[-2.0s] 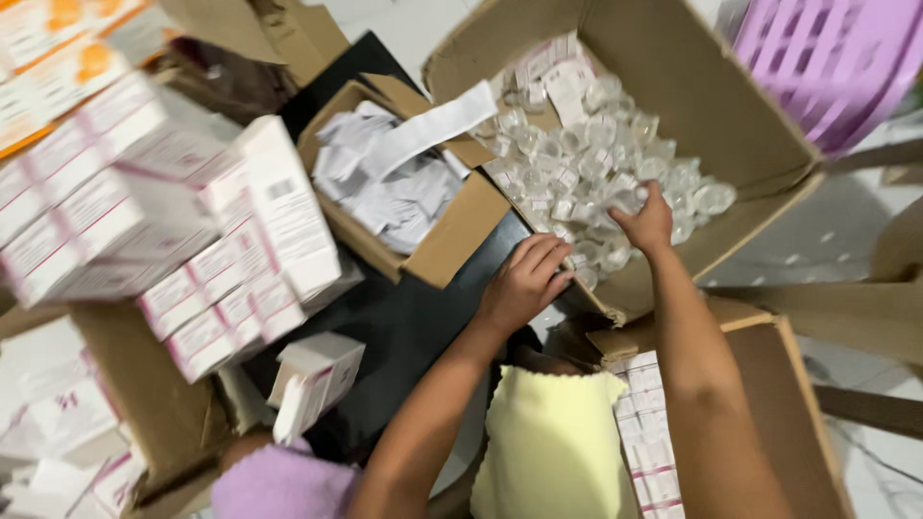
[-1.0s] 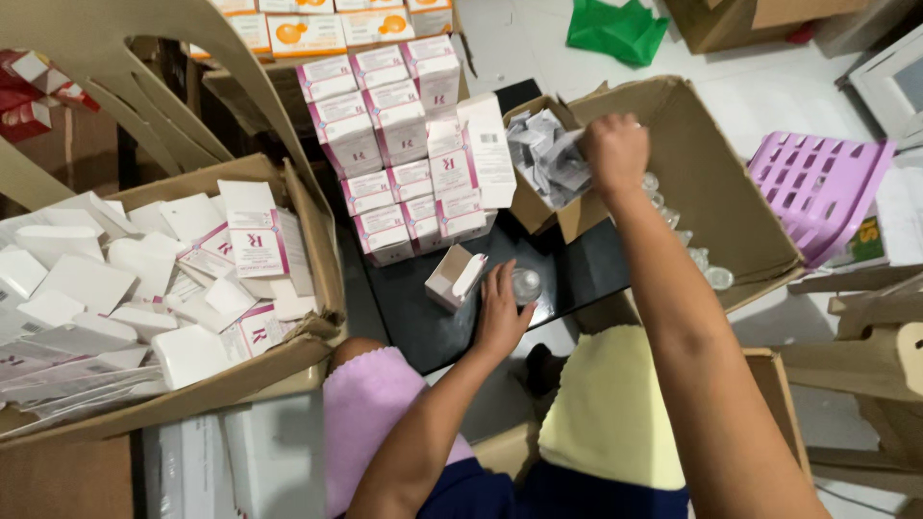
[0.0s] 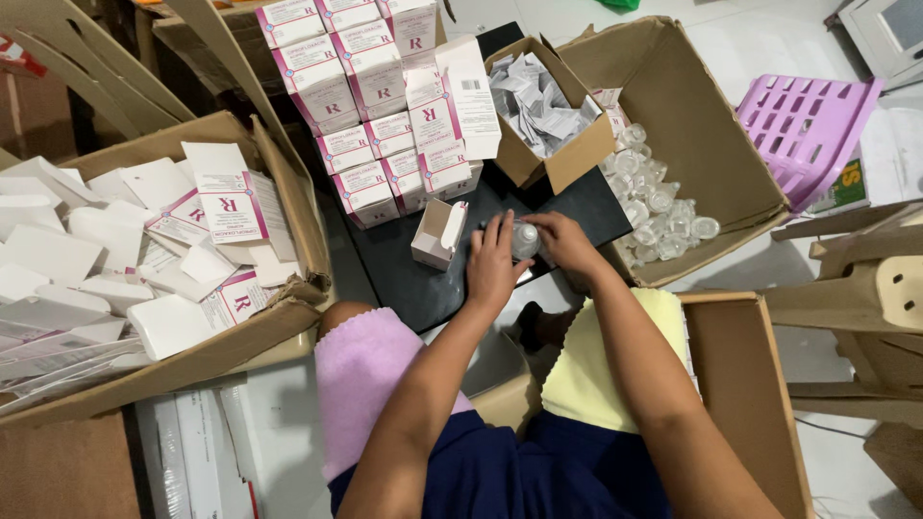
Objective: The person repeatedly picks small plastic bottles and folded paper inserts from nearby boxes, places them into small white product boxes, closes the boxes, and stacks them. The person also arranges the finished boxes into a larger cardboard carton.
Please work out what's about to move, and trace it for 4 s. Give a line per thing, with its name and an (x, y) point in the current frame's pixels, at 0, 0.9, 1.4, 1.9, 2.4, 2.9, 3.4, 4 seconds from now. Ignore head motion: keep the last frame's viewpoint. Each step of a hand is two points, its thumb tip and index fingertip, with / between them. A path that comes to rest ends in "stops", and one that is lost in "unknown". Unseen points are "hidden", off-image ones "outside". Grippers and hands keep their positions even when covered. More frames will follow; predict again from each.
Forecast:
small clear plastic bottle: (524, 238) (526, 223) (522, 221) (516, 227) (487, 252) (468, 278) (468, 284) (464, 274)
white printed paper insert: (522, 254) (523, 242) (514, 237) (496, 233) (465, 255) (454, 281) (453, 286) hidden
white and pink product box: (438, 234) (438, 234) (442, 223) (461, 237) (449, 255) (468, 277) (466, 276) (466, 265)
left hand: (529, 266)/(509, 212) (517, 250)/(497, 218) (456, 263)/(439, 242) (474, 269)/(472, 258) (447, 298)/(459, 284) (463, 306)/(446, 266) (467, 307)/(443, 259) (469, 301)/(445, 241)
right hand: (538, 229)/(528, 218) (516, 255)/(553, 212) (510, 238)/(542, 215) (513, 254)/(513, 232) (485, 281)/(493, 228) (485, 306)/(469, 253) (486, 309)/(469, 262) (477, 292)/(455, 251)

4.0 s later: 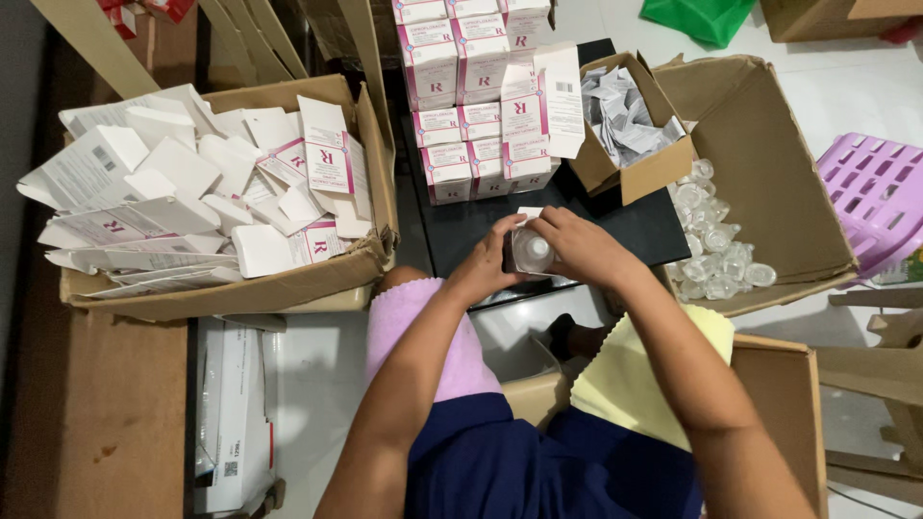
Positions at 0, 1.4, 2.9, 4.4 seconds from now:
white and pink product box: (526, 248) (532, 255) (545, 234) (551, 38)
white and pink product box: (542, 104) (542, 104) (542, 104) (420, 103)
left hand: (531, 279)/(518, 217) (528, 280)/(520, 224) (535, 254)/(528, 213) (362, 160)/(356, 149)
right hand: (542, 268)/(528, 227) (527, 261)/(511, 223) (532, 259)/(542, 245) (566, 67)/outside

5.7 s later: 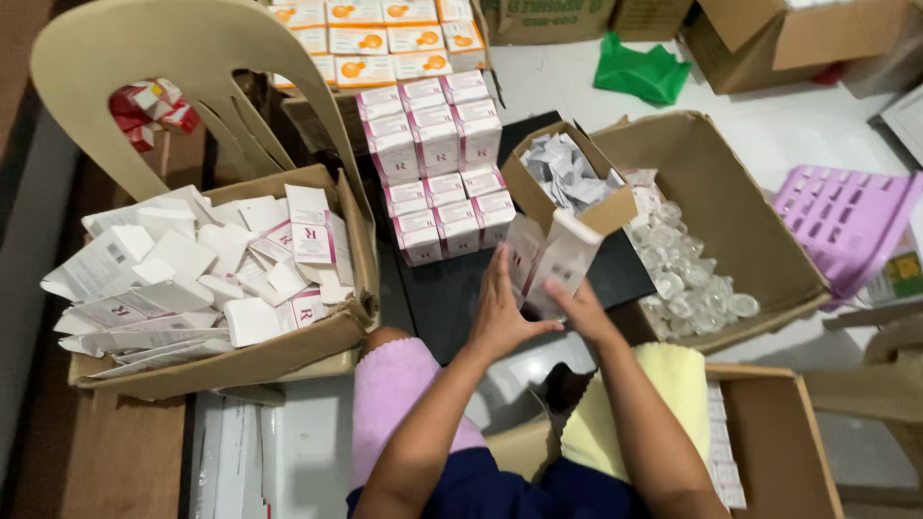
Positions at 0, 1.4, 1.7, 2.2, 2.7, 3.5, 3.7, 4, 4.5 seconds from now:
white and pink product box: (549, 264) (525, 265) (516, 260) (505, 235) stops
small clear plastic bottle: hidden hidden hidden hidden hidden hidden hidden (643, 286) (663, 227)
left hand: (557, 323)/(498, 246) (532, 280)/(499, 232) (538, 307)/(477, 250) (520, 286)/(477, 257) (620, 263)/(627, 248) (621, 263)/(625, 251) (622, 264)/(625, 251) (624, 264)/(628, 251) (627, 268)/(628, 238)
right hand: (552, 285)/(550, 265) (524, 278)/(525, 252) (557, 263)/(548, 256) (707, 200)/(719, 183) (626, 278)/(634, 275) (625, 304)/(624, 290) (637, 294)/(649, 279) (619, 297)/(641, 276) (671, 216)/(675, 219)

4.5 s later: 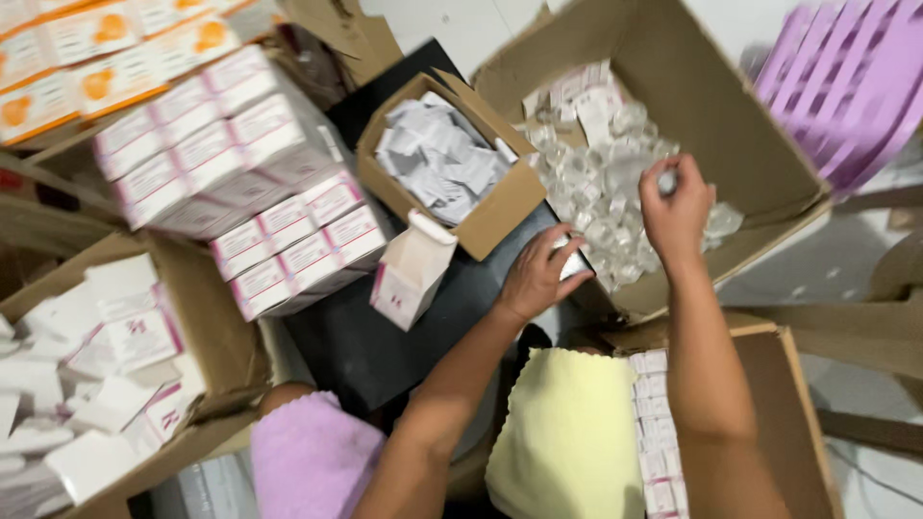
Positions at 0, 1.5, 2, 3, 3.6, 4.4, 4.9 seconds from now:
white and pink product box: (411, 271) (411, 271) (411, 271) (411, 271) (451, 293) (460, 339) (449, 315)
small clear plastic bottle: (643, 179) (474, 315) (469, 320) (470, 330) (470, 357) (439, 378) (434, 337)
white printed paper insert: hidden (446, 339) (465, 340) (464, 346) (449, 373) (422, 386) (420, 347)
left hand: (592, 271)/(585, 233) (459, 336)/(442, 325) (487, 358)/(439, 327) (461, 357)/(417, 318) (437, 346)/(410, 305) (445, 369)/(422, 334) (447, 359)/(409, 312)
right hand: (649, 171)/(657, 173) (488, 366)/(489, 360) (502, 320)/(505, 313) (489, 351)/(464, 305) (470, 403)/(460, 330) (468, 395)/(421, 362) (454, 352)/(423, 320)

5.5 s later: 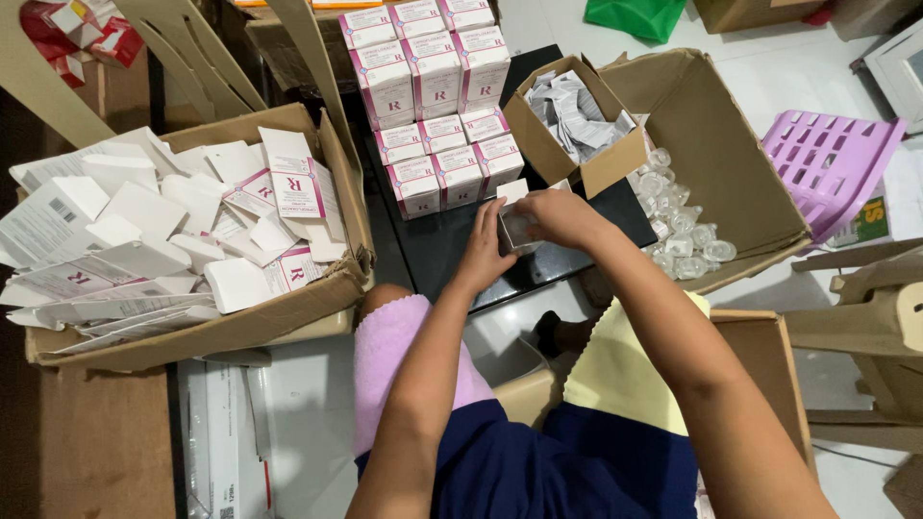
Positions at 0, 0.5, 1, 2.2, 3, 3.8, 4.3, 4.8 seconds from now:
white and pink product box: (482, 66) (482, 66) (482, 66) (482, 66) (482, 66) (482, 66) (489, 41) (601, 67)
white and pink product box: (522, 225) (521, 222) (520, 222) (522, 219) (518, 187) (455, 112) (447, 92) (502, 109)
left hand: (518, 254)/(504, 197) (519, 252)/(503, 195) (520, 251)/(504, 199) (531, 239)/(508, 207) (521, 230)/(482, 192) (479, 187)/(428, 148) (479, 116)/(447, 77) (525, 140)/(500, 94)
right hand: (530, 235)/(517, 215) (520, 238)/(511, 223) (519, 236)/(520, 226) (544, 200)/(550, 197) (528, 218)/(533, 184) (513, 98)/(497, 35) (496, 87)/(483, 37) (570, 121)/(600, 68)

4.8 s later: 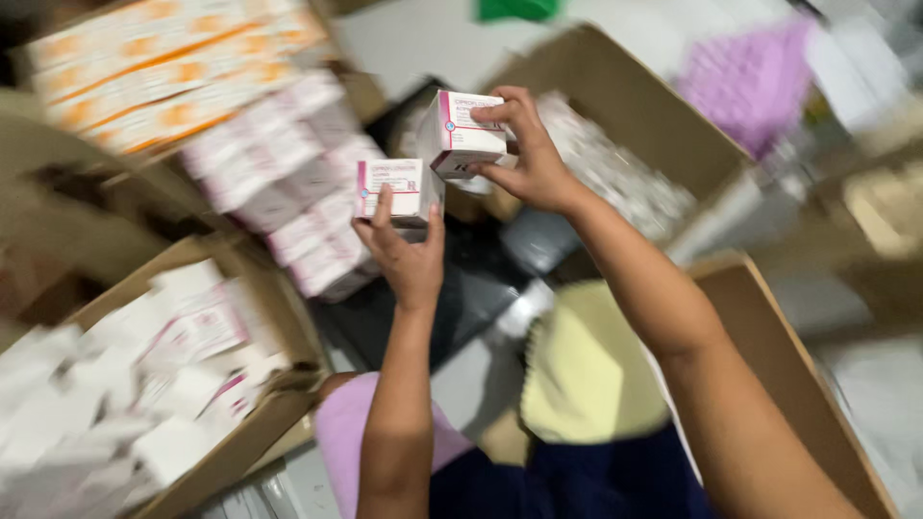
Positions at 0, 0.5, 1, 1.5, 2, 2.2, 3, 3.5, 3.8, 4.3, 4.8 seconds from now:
white and pink product box: (464, 134) (791, 346) (764, 431) (737, 411) (737, 416) (737, 416) (737, 416) (737, 416) (737, 416) (737, 416) hidden
white and pink product box: (397, 195) (792, 311) (792, 343) (790, 351) (783, 379) (779, 396) (697, 419) hidden hidden hidden hidden
white and pink product box: (350, 252) (350, 252) (350, 252) (350, 252) (350, 252) (350, 252) (350, 252) (350, 252) (350, 252) (367, 242) (598, 238)
white and pink product box: (429, 211) (429, 211) (429, 211) (429, 211) (429, 211) (429, 211) (429, 211) (429, 211) (429, 211) (412, 229) (643, 262)
left hand: (435, 209)/(385, 185) (782, 333)/(789, 275) (785, 368)/(795, 323) (778, 381)/(796, 339) (750, 398)/(803, 373) (748, 413)/(811, 378) (755, 398)/(773, 348) (586, 231)/(574, 202) (379, 255)/(346, 215) (372, 252)/(364, 222) (572, 267)/(592, 217)
right hand: (474, 172)/(477, 118) (782, 365)/(809, 338) (760, 443)/(787, 431) (730, 415)/(753, 407) (755, 397)/(802, 382) (747, 404)/(786, 396) (706, 420)/(747, 429) (653, 257)/(673, 240) (441, 252)/(421, 207) (432, 242)/(408, 214) (672, 297)/(684, 251)

